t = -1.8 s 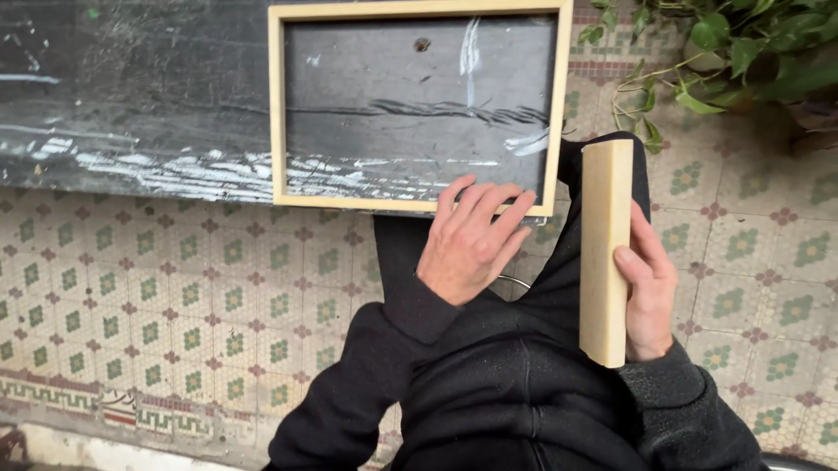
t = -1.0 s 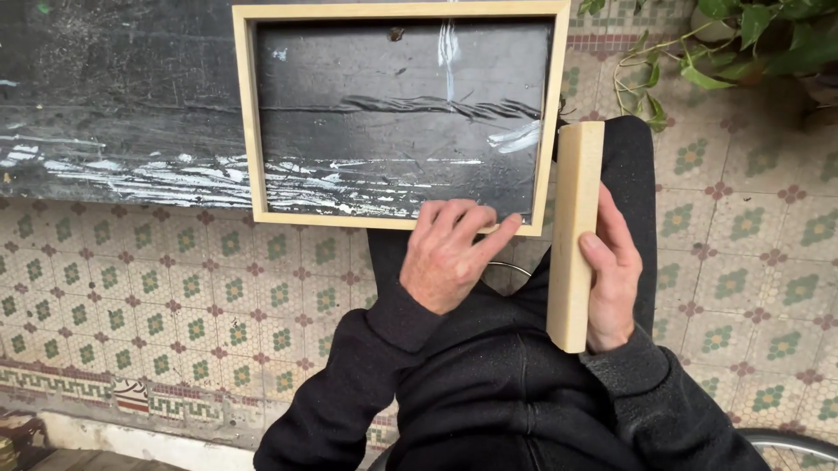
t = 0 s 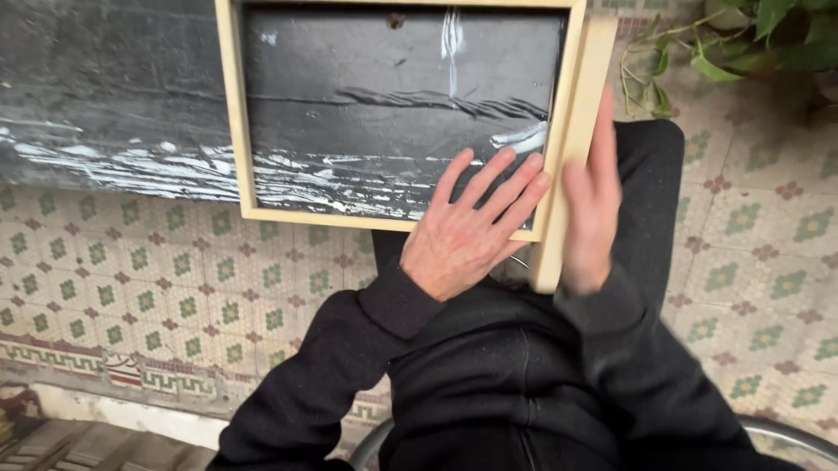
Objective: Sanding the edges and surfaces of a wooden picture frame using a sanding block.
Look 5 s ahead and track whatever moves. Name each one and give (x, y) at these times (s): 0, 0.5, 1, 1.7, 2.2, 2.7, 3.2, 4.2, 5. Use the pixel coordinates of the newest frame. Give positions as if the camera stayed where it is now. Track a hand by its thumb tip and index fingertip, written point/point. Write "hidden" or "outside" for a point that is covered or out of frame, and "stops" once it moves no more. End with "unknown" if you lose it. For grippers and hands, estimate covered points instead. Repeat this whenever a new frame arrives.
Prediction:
light wooden picture frame: (398, 115) (400, 119) (401, 122) (406, 119) (409, 118) (399, 115) (402, 124) (400, 119) (418, 116)
long wooden sanding block: (572, 154) (561, 224) (547, 267) (561, 217) (580, 139) (580, 116) (567, 203) (593, 5) (579, 128)
left hand: (524, 244)/(543, 174) (525, 247)/(544, 171) (530, 248)/(542, 169) (528, 245)/(541, 168) (532, 243)/(543, 170) (524, 249)/(542, 172) (524, 252)/(544, 170) (516, 247)/(541, 161) (512, 246)/(533, 159)
right hand: (566, 175)/(602, 108) (560, 225)/(592, 158) (554, 243)/(585, 178) (561, 199)/(598, 132) (572, 185)/(604, 120) (578, 138)/(607, 69) (576, 175)/(604, 104) (598, 23)/outside (573, 126)/(617, 47)

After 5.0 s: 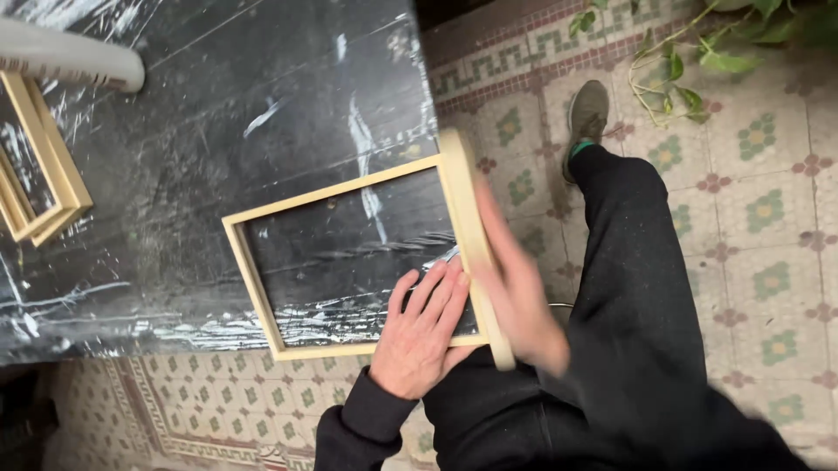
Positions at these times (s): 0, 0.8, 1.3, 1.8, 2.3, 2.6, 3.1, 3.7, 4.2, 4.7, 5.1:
long wooden sanding block: (474, 249) (491, 314) (461, 212) (445, 138) (461, 232) (448, 154) (468, 237) (460, 203) (449, 162) (497, 92) (466, 197)
left hand: (474, 344)/(461, 271) (475, 345)/(459, 274) (468, 347)/(457, 276) (465, 347)/(458, 273) (470, 343)/(455, 271) (465, 343)/(455, 272) (469, 340)/(454, 272) (470, 344)/(456, 273) (466, 343)/(455, 273) (472, 344)/(457, 273) (472, 339)/(446, 237)
right hand: (471, 246)/(480, 180) (487, 315)/(492, 251) (462, 222)/(472, 158) (449, 182)/(458, 118) (468, 250)/(476, 191) (460, 200)/(464, 140) (478, 258)/(477, 208) (467, 226)/(469, 172) (463, 204)/(465, 146) (493, 114)/(509, 43) (468, 215)/(480, 151)

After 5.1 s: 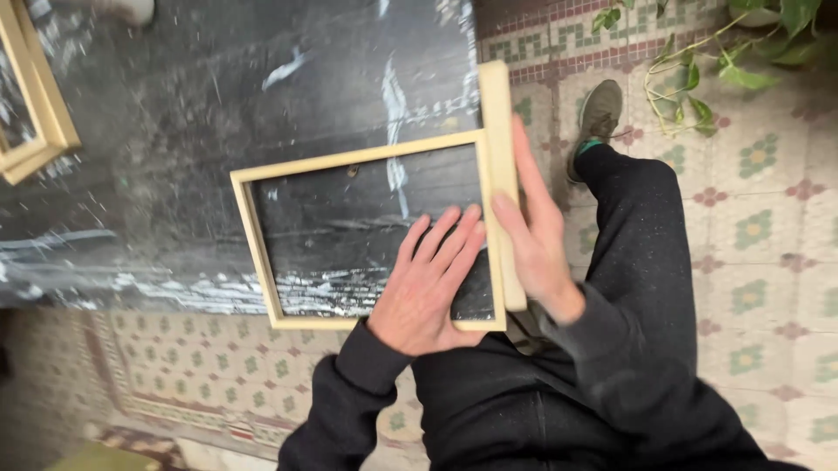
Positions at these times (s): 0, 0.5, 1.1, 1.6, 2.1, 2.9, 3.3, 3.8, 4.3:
light wooden picture frame: (375, 237) (362, 241) (356, 243) (363, 241) (357, 246) (358, 239) stops
long wooden sanding block: (501, 183) (499, 147) (507, 274) (509, 296) (515, 300) (516, 314) (510, 310) (489, 302) (485, 193)
left hand: (488, 329)/(476, 223) (478, 337)/(467, 227) (491, 336)/(461, 227) (501, 341)/(470, 229) (500, 343)/(472, 231) (490, 339)/(469, 224) (489, 340)/(471, 224) (490, 337)/(469, 225) (492, 333)/(476, 219)
right hand: (502, 202)/(522, 137) (491, 160)/(506, 92) (501, 257)/(521, 196) (500, 300)/(525, 238) (511, 298)/(538, 237) (512, 294)/(538, 234) (506, 283)/(529, 224) (485, 288)/(490, 237) (484, 213)/(495, 154)

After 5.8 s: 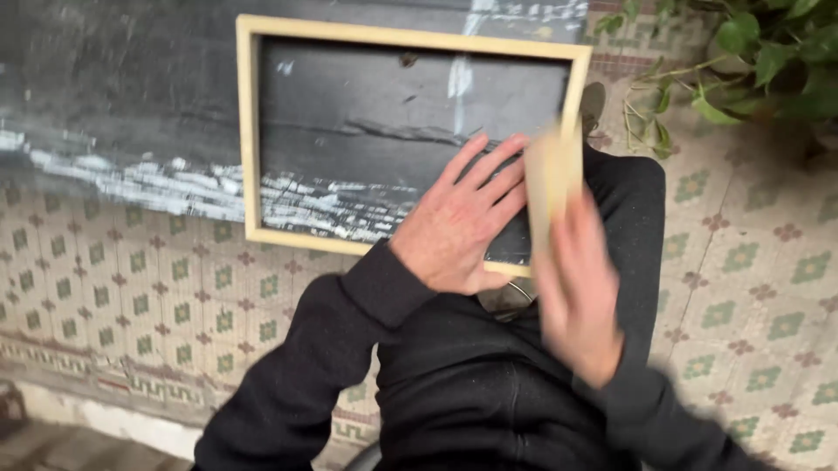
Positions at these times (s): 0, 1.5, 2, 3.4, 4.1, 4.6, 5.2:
light wooden picture frame: (409, 147) (469, 127) (469, 127) (463, 100) (474, 116) (454, 118) (459, 114)
long wooden sanding block: (555, 229) (697, 266) (705, 264) (603, 261) (594, 229) (554, 272) (554, 279)
left hand: (511, 281)/(538, 161) (603, 36)/outside (502, 287)/(536, 282) (361, 90)/(346, 88) (524, 282)/(556, 199) (526, 283)/(541, 197) (516, 283)/(544, 199)
right hand: (546, 240)/(563, 193) (703, 269)/(720, 227) (711, 270)/(729, 227) (624, 268)/(623, 199) (587, 249)/(611, 191) (563, 255)/(593, 202) (560, 245)/(589, 189)

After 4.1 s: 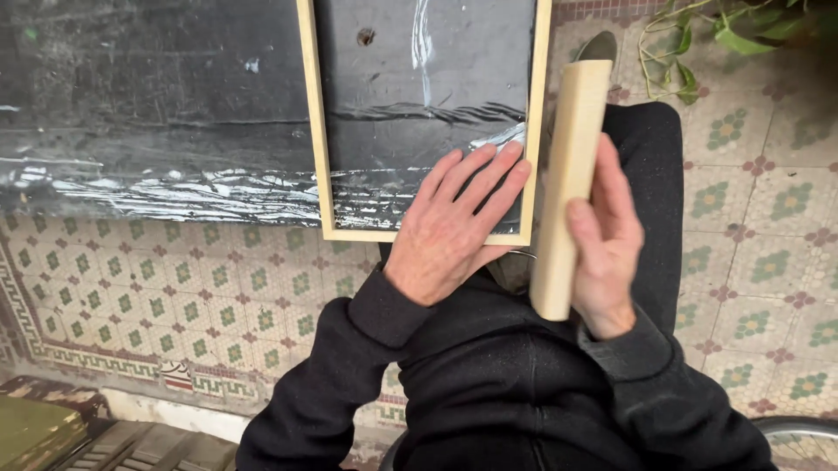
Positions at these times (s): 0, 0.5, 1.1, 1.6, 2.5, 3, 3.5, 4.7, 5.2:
light wooden picture frame: (426, 89) (408, 94) (412, 90) (409, 78) (444, 60) (450, 60) (443, 56) (404, 80) (420, 52)
long wooden sanding block: (571, 190) (535, 240) (533, 246) (537, 219) (540, 233) (540, 250) (538, 239) (532, 242) (548, 163)
left hand: (507, 253)/(522, 163) (510, 253)/(507, 164) (499, 255)/(510, 165) (498, 257)/(509, 164) (515, 242)/(516, 158) (518, 240)/(517, 157) (518, 242)/(518, 150) (521, 255)/(511, 145) (502, 251)/(510, 138)
right hand: (564, 211)/(586, 146) (541, 220)/(568, 162) (533, 211)/(559, 148) (535, 231)/(567, 169) (533, 241)/(560, 175) (531, 241)/(553, 174) (528, 247)/(559, 175) (526, 238)/(567, 172) (546, 153)/(581, 89)

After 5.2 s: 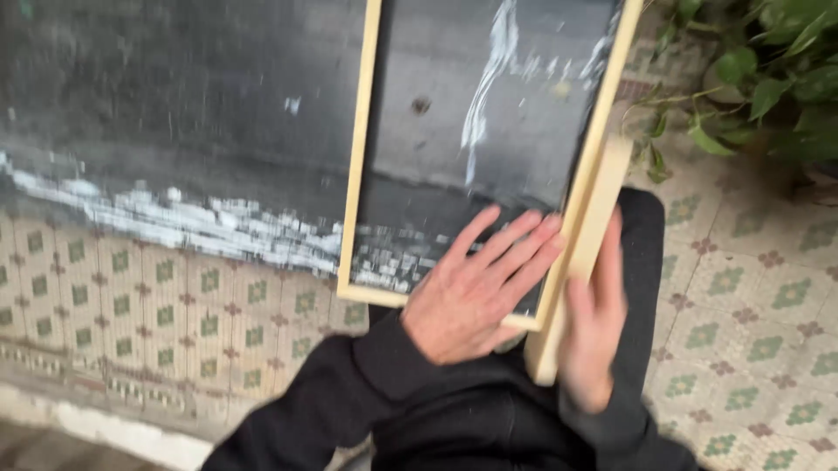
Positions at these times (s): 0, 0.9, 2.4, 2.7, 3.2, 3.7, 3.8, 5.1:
light wooden picture frame: (482, 137) (451, 169) (466, 161) (483, 156) (480, 147) (476, 146) (481, 142) (512, 148)
long wooden sanding block: (579, 259) (583, 238) (653, 46) (645, 91) outside (624, 107) (568, 304) (605, 139)
left hand: (522, 334)/(556, 237) (505, 316)/(541, 242) (533, 326)/(556, 235) (525, 328)/(565, 232) (526, 322)/(561, 229) (525, 330)/(561, 228) (527, 327)/(564, 228) (542, 318)/(561, 226)
right hand: (581, 252)/(617, 197) (583, 234)/(610, 173) (683, 61)/outside (646, 73)/outside (643, 26)/outside (607, 146)/(650, 82) (568, 300)/(599, 241) (585, 160)/(641, 102)

